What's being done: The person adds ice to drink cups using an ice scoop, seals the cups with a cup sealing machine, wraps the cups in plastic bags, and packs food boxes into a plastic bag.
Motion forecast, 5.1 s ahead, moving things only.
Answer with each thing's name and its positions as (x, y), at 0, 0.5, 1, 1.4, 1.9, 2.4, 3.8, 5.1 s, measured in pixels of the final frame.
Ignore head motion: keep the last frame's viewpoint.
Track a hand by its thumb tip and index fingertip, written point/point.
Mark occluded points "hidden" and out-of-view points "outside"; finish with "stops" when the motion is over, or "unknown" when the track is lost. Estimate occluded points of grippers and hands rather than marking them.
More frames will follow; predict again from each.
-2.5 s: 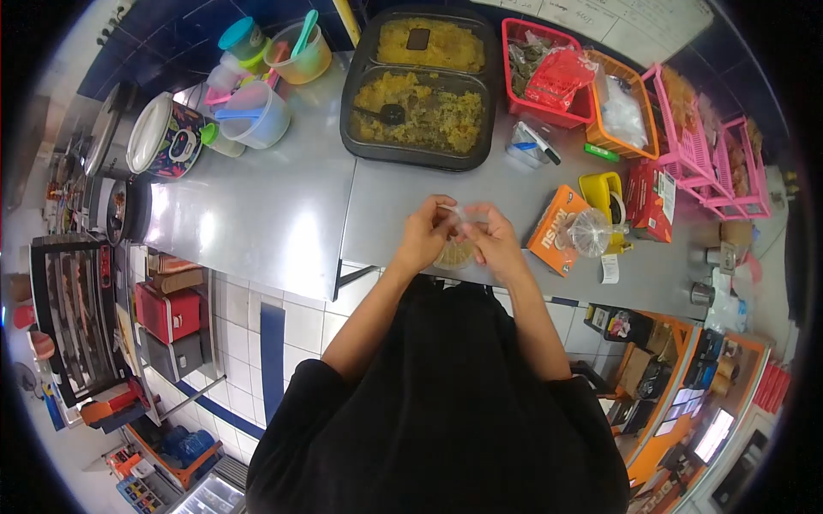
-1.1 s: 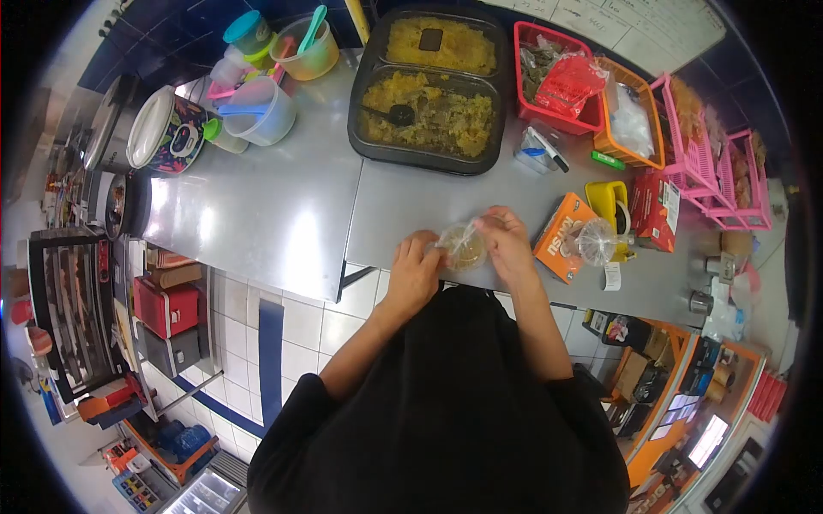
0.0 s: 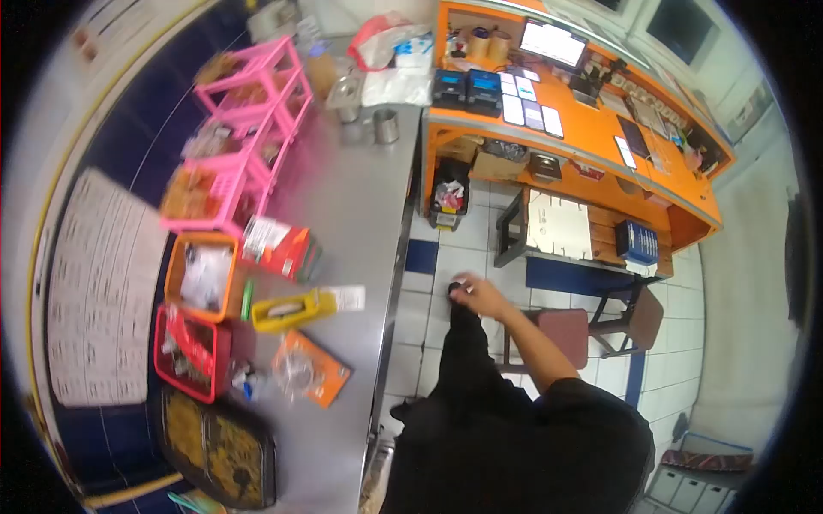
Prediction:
red food box with receipt: (274, 245) (274, 245) (274, 245) (274, 245) (274, 245) (274, 245) (319, 206) (327, 186)
clear plastic bag: hidden hidden hidden hidden hidden hidden (392, 89) (474, 116)
left hand: (278, 467)/(259, 480) (403, 265)/(375, 274) (420, 251)/(402, 269) (422, 254)/(411, 275) (425, 258)/(420, 280) (429, 280)/(435, 296) (303, 196)/(303, 213) (459, 111)/(458, 112)
right hand: (458, 292)/(459, 276) (538, 83)/(551, 72) (530, 63)/(539, 44) (528, 64)/(536, 45) (527, 63)/(536, 45) (437, 121)/(442, 128) (401, 85)/(390, 79) (478, 100)/(486, 105)

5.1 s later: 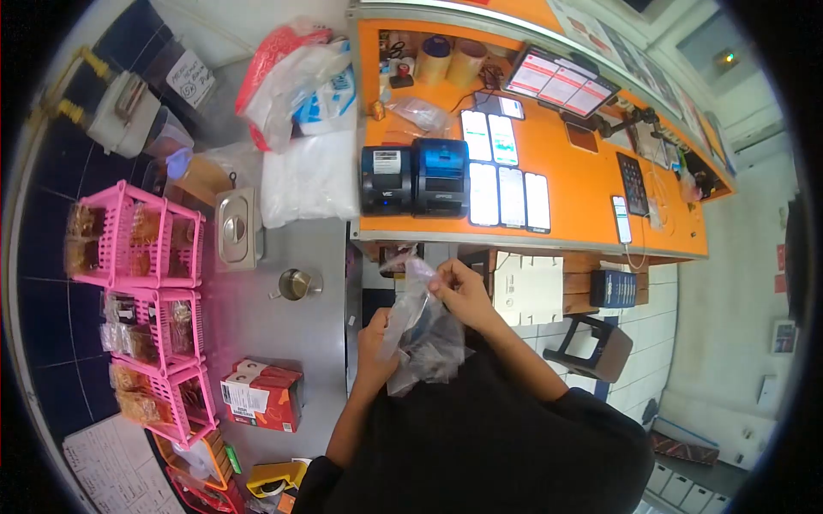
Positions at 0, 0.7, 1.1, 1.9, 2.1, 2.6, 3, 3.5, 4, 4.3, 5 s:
red food box with receipt: (259, 394) (259, 394) (259, 394) (259, 394) (259, 394) (259, 394) (259, 394) (259, 394) (259, 394) (259, 394) (237, 313)
clear plastic bag: (422, 328) (453, 280) (438, 255) (462, 277) (471, 270) (457, 283) (460, 294) (425, 332) (392, 426) (401, 473) (407, 481)
left hand: (397, 322)/(397, 315) (449, 287)/(446, 295) (444, 257)/(447, 254) (405, 293)/(406, 284) (418, 297)/(419, 287) (398, 309)/(395, 309) (455, 299)/(450, 311) (394, 413)/(393, 417) (390, 475)/(375, 468) (407, 505)/(393, 508) (408, 502)/(408, 501)
right hand: (430, 283)/(442, 285) (507, 219)/(520, 197) (472, 257)/(466, 278) (503, 237)/(487, 226) (494, 223)/(478, 230) (473, 257)/(469, 265) (465, 283)/(471, 290) (471, 262)/(471, 262) (381, 384)/(375, 381) (321, 443)/(302, 425) (240, 402)/(212, 366)

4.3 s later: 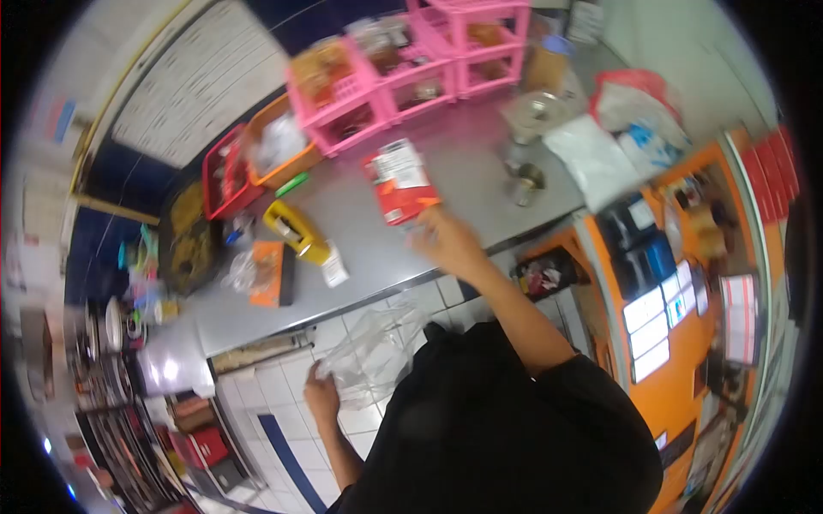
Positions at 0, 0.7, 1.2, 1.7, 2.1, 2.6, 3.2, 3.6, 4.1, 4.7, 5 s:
red food box with receipt: (400, 181) (474, 138) (481, 137) (481, 137) (481, 137) (441, 149) (394, 249) (391, 230) (392, 238) (379, 222) (377, 238)
red food box with label: (409, 211) (409, 211) (403, 338) (365, 250) (385, 215) (385, 215) (385, 215) hidden hidden hidden hidden
clear plastic bag: (370, 353) (354, 364) (351, 350) (358, 272) (380, 229) (371, 228) (351, 247) (367, 247) (359, 250) (379, 231) (375, 236)
left hand: (330, 373)/(320, 360) (328, 374)/(326, 374) (332, 350)/(342, 350) (374, 367)/(367, 351) (368, 257)/(383, 265) (356, 255)/(372, 271) (323, 289)/(343, 284) (398, 296)/(403, 289) (376, 285)/(361, 287) (402, 241)/(352, 223) (395, 247)/(348, 233)
right hand: (411, 250)/(422, 224) (392, 163)/(418, 126) (372, 337)/(350, 322) (360, 236)/(375, 220) (433, 145)/(443, 144) (434, 140)/(442, 118) (375, 239)/(361, 219) (360, 239)/(374, 191) (355, 206)/(370, 183) (392, 165)/(387, 160) (391, 169)/(391, 170)

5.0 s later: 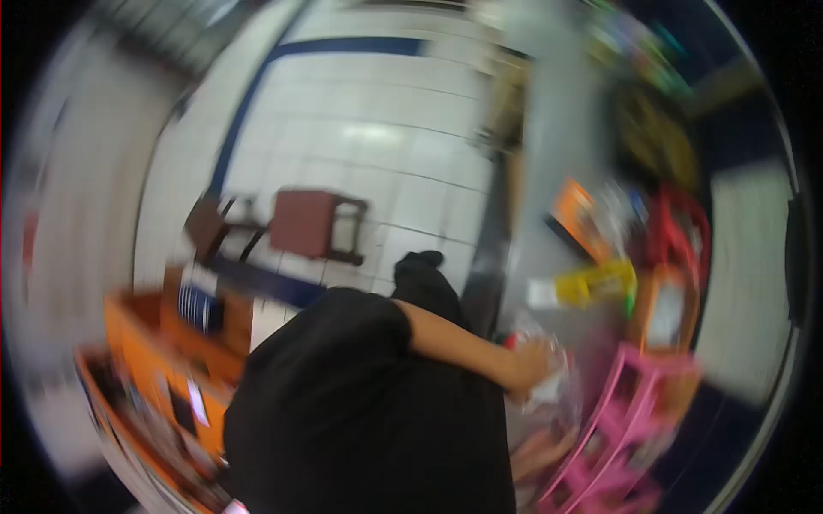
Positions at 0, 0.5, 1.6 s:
left hand: (520, 400)/(562, 366) (524, 418)/(561, 403) (475, 432)/(479, 433)
right hand: (568, 431)/(568, 427) (577, 430)/(583, 431) (547, 393)/(570, 390)

